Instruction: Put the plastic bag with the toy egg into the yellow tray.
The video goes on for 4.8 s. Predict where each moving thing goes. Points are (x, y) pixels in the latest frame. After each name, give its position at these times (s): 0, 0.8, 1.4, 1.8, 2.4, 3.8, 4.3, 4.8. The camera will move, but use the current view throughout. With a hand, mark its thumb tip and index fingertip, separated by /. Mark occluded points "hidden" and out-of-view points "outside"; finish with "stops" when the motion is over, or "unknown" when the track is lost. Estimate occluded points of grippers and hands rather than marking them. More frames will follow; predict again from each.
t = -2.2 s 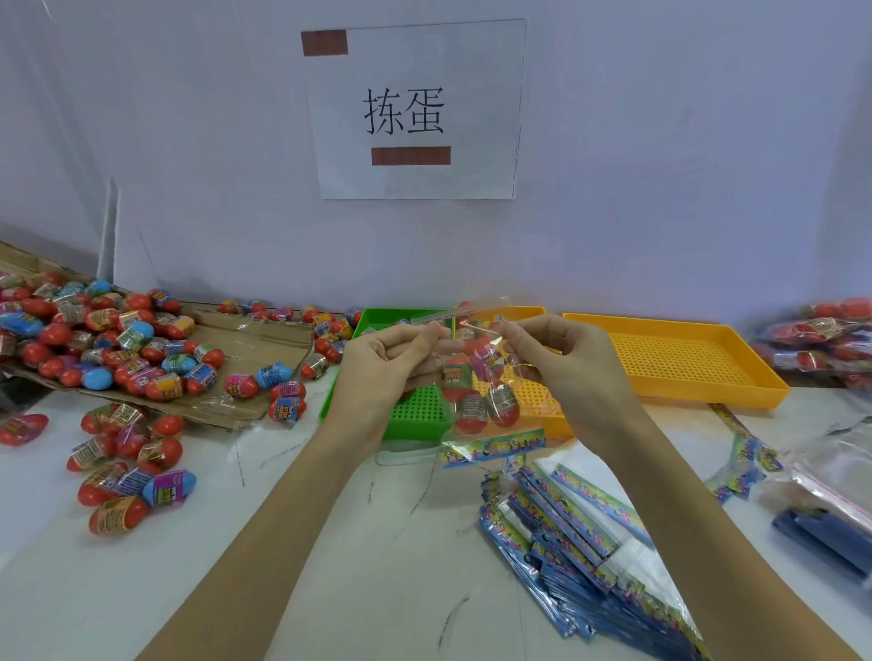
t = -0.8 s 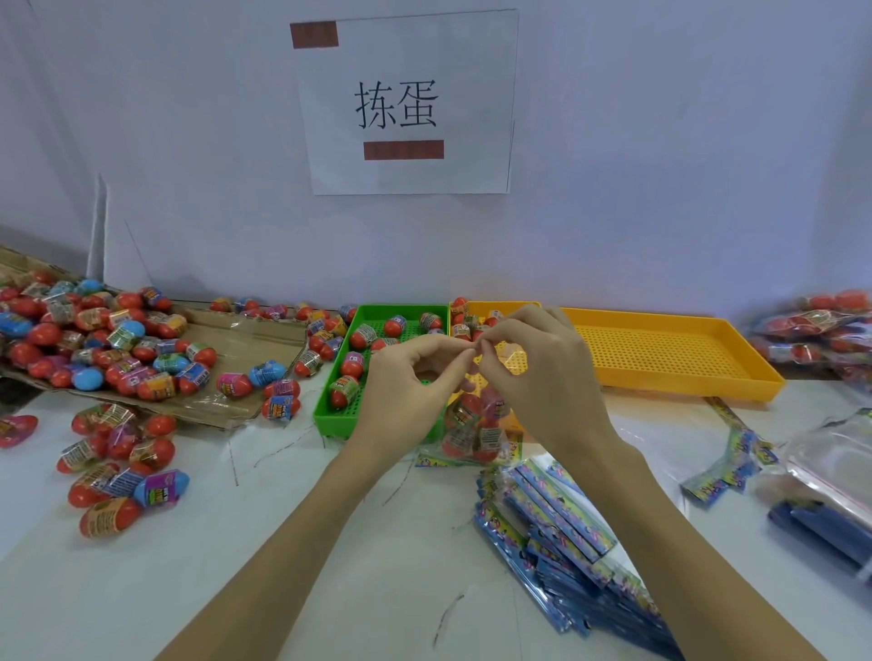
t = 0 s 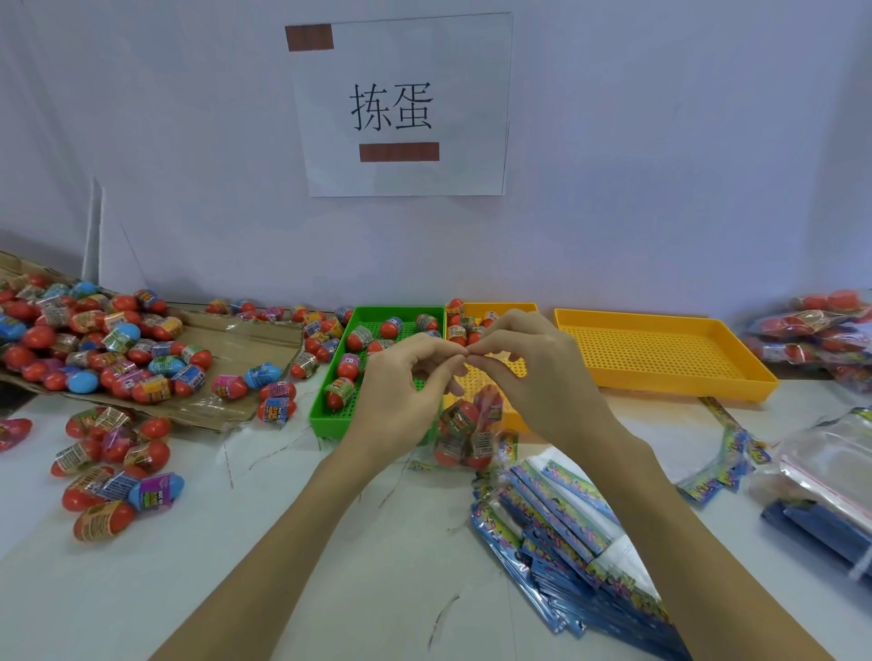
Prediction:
clear bag filled with toy eggs: (469, 420) (427, 405) (430, 418) (435, 426) (442, 428) (484, 407) (489, 409) (483, 413)
left hand: (455, 360)/(465, 351) (403, 337)/(414, 334) (416, 349)/(427, 345) (423, 352)/(433, 348) (430, 355)/(439, 353) (441, 365)/(438, 358) (440, 376)/(439, 360) (428, 373)/(438, 361)
right hand: (476, 358)/(473, 349) (604, 319)/(602, 324) (680, 353)/(672, 355) (597, 343)/(592, 352) (582, 346)/(577, 344) (515, 353)/(504, 353) (525, 353)/(511, 347) (528, 363)/(517, 360)

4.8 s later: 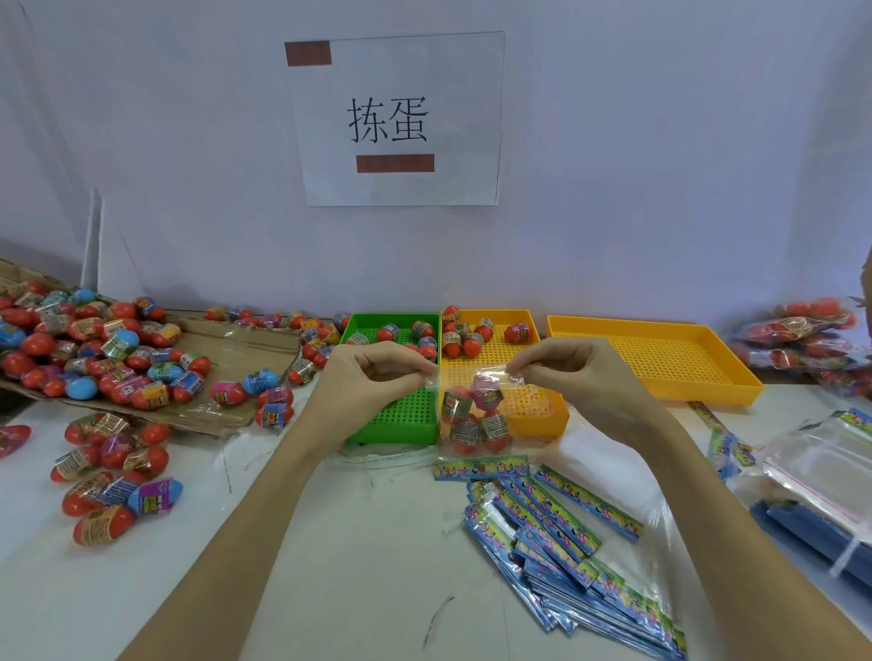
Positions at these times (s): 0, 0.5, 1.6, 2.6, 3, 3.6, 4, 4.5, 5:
clear bag filled with toy eggs: (477, 417) (472, 413) (464, 392) (475, 325) (475, 330) (471, 336) (488, 346) (476, 362) (492, 400)
left hand: (423, 379)/(433, 367) (434, 373)/(432, 358) (421, 349)/(430, 347) (452, 349)/(452, 333) (446, 367)/(435, 330) (456, 376)/(433, 333) (465, 388)/(452, 323) (426, 342)/(447, 339) (438, 346)/(459, 334)
right hand: (520, 368)/(510, 365) (512, 363)/(503, 357) (493, 365)/(496, 371) (520, 334)/(515, 343) (521, 339)/(520, 347) (520, 342)/(516, 343) (528, 320)/(508, 330) (514, 320)/(509, 343) (501, 333)/(497, 339)

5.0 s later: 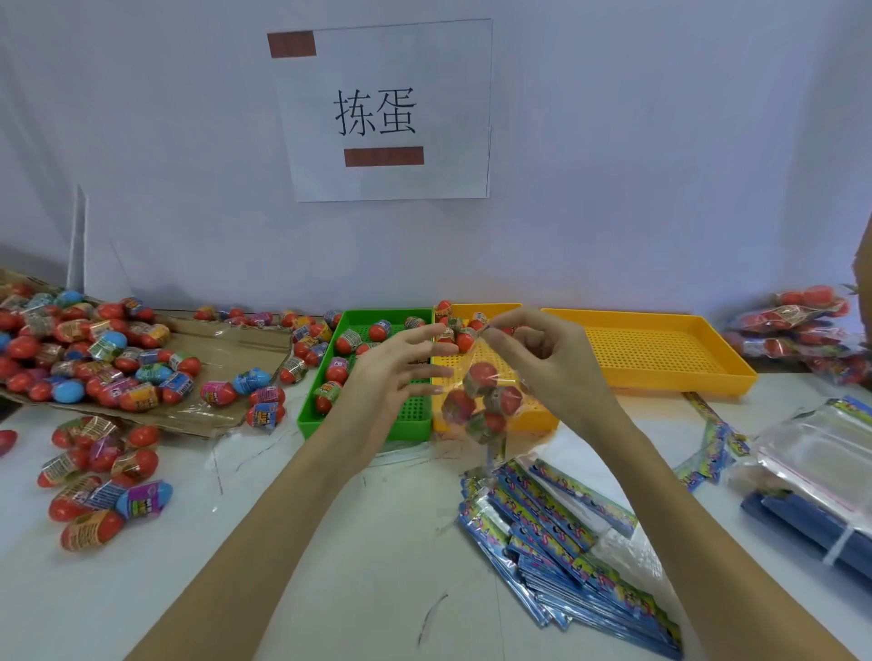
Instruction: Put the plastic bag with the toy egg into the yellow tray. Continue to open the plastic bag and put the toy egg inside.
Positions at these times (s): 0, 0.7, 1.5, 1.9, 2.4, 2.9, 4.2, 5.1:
clear bag filled with toy eggs: (484, 395) (445, 337) (459, 370) (452, 364) (447, 331) (456, 419) (799, 372) (799, 372)
clear plastic bag with colorful header: (593, 473) (593, 473) (593, 473) (593, 473) (593, 473) (593, 473) (593, 473) (496, 371)
left hand: (428, 341)/(450, 329) (393, 333)/(416, 337) (435, 346)/(440, 332) (397, 332)/(426, 329) (422, 338)/(424, 337) (428, 341)/(438, 357) (535, 439)/(551, 402) (461, 363)/(456, 363)
right hand: (492, 327)/(488, 333) (452, 385)/(437, 345) (488, 319)/(469, 340) (483, 325)/(464, 337) (493, 341)/(475, 334) (472, 367)/(457, 371) (607, 296)/(576, 295) (539, 305)/(492, 332)

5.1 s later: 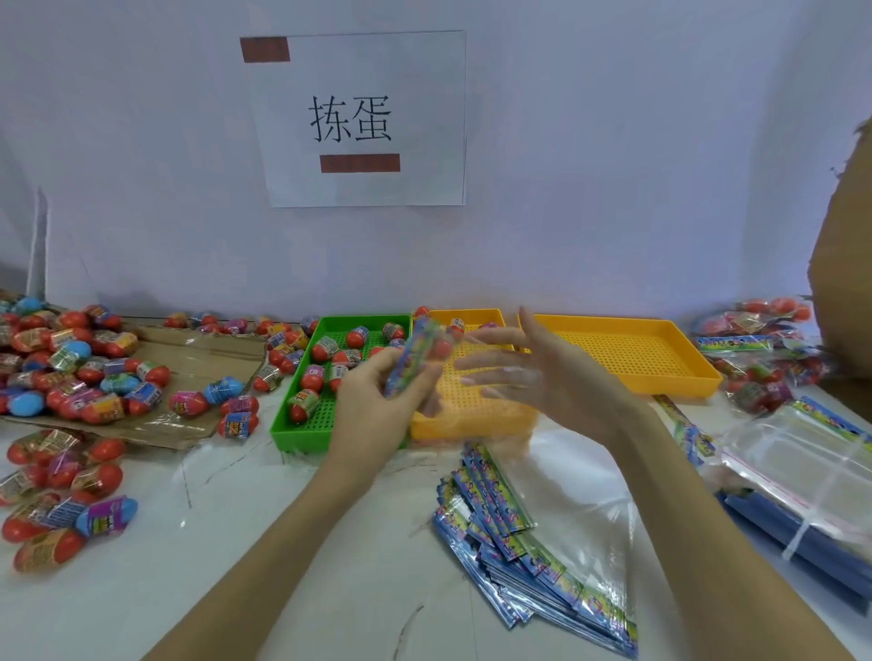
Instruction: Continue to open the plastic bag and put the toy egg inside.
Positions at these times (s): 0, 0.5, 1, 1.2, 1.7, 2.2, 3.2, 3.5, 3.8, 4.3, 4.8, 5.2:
clear plastic bag with colorful header: (466, 379) (444, 386) (437, 367) (430, 367) (433, 379) (433, 359) (414, 356) (421, 364) (409, 365) (377, 364) (383, 374) (401, 384)
left hand: (436, 370)/(431, 370) (412, 360)/(414, 366) (396, 351)/(386, 360) (396, 348)/(385, 365) (404, 392)/(425, 369) (380, 334)/(401, 333) (423, 364)/(403, 351) (410, 361)/(395, 341) (436, 373)/(362, 286) (389, 361)/(374, 343) (401, 376)/(393, 360) (425, 384)/(412, 362)
right hand: (511, 312)/(467, 338) (470, 352)/(480, 377) (477, 346)/(482, 356) (481, 337)/(468, 351) (537, 301)/(462, 368) (482, 347)/(472, 334) (458, 355)/(446, 358) (463, 353)/(450, 346) (444, 375)/(422, 356) (497, 310)/(474, 313) (489, 333)/(475, 327) (485, 327)/(489, 310)

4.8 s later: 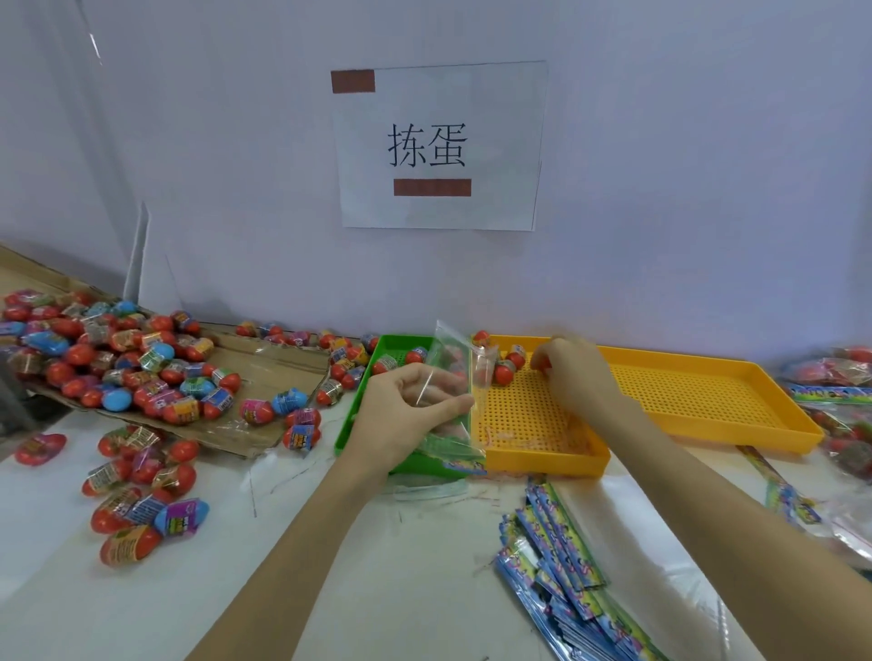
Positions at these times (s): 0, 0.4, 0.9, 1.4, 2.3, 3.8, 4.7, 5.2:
clear plastic bag with colorful header: (454, 402) (474, 414) (478, 438) (487, 459) (441, 412) (484, 442) (483, 439) (433, 391)
red toy egg with pink wrapper: (542, 361) (554, 362) (500, 397) (469, 409) (422, 429) hidden (485, 454) (433, 410)
red toy egg with gold wrapper: (504, 372) (504, 372) (504, 372) (504, 372) (503, 372) (496, 412) (443, 411) (418, 411)
left hand: (469, 404)/(460, 386) (494, 415)/(480, 390) (518, 426)/(504, 391) (483, 442)/(502, 409) (450, 371)/(437, 364) (522, 429)/(515, 387) (503, 418)/(495, 398) (432, 363)/(420, 362)
right hand: (552, 363)/(537, 355) (562, 361)/(567, 343) (508, 402)/(510, 371) (470, 442)/(463, 438) (519, 380)/(494, 346) (515, 414)/(494, 391) (519, 420)/(496, 404) (506, 377)/(481, 359)

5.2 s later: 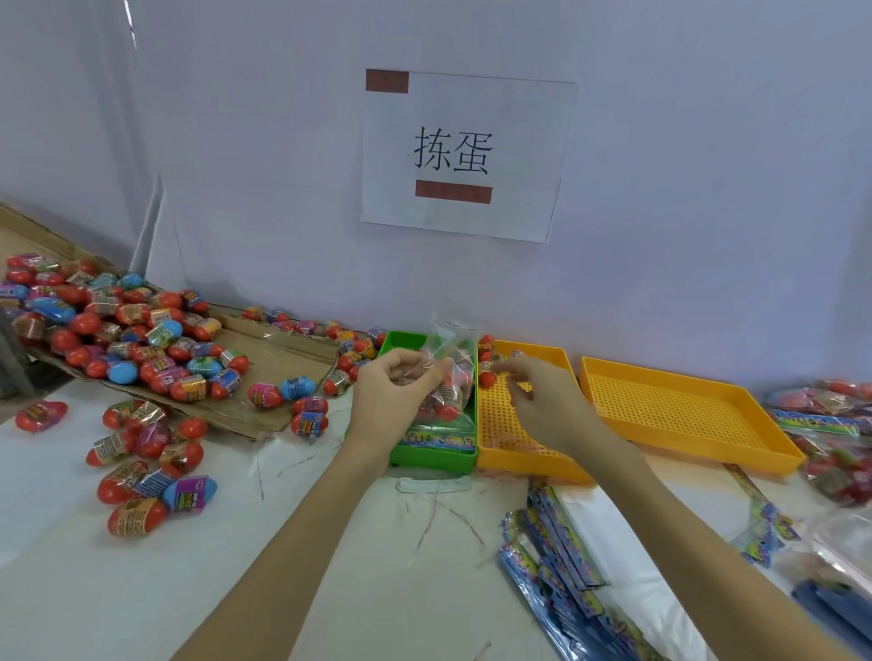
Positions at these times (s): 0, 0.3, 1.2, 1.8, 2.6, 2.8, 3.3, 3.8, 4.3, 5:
clear plastic bag with colorful header: (446, 388) (444, 394) (470, 419) (451, 412) (446, 417) (459, 420) (486, 429) (496, 433) (499, 436) (504, 442)
red toy egg with pink wrapper: (444, 406) (451, 405) (476, 433) (460, 423) (459, 428) (470, 439) (493, 452) (499, 452) stops
red toy egg with gold wrapper: (429, 406) (428, 408) (436, 416) (441, 421) (438, 421) (446, 432) hidden hidden hidden hidden
red toy egg with gold wrapper: (486, 375) (492, 366) (492, 382) (442, 377) (438, 379) (452, 385) (482, 401) (490, 403) hidden hidden
red toy egg with printed wrapper: hidden hidden hidden hidden (537, 370) (554, 379) (517, 376) (540, 373) (544, 376) (534, 398)
left hand: (448, 361)/(434, 359) (456, 365)/(441, 362) (508, 406)/(494, 361) (472, 372)/(458, 355) (471, 379)/(456, 363) (488, 394)/(471, 373) (520, 416)/(504, 381) (524, 415)/(514, 379) (504, 391)/(513, 367) (517, 400)/(518, 366)
right hand: (514, 380)/(491, 362) (484, 368)/(483, 348) (504, 382)/(502, 361) (535, 365)/(512, 359) (534, 361)/(529, 343) (575, 366)/(551, 369) (528, 375)/(523, 356) (546, 371)/(544, 362) (554, 369)/(554, 361) (521, 420)/(532, 390)

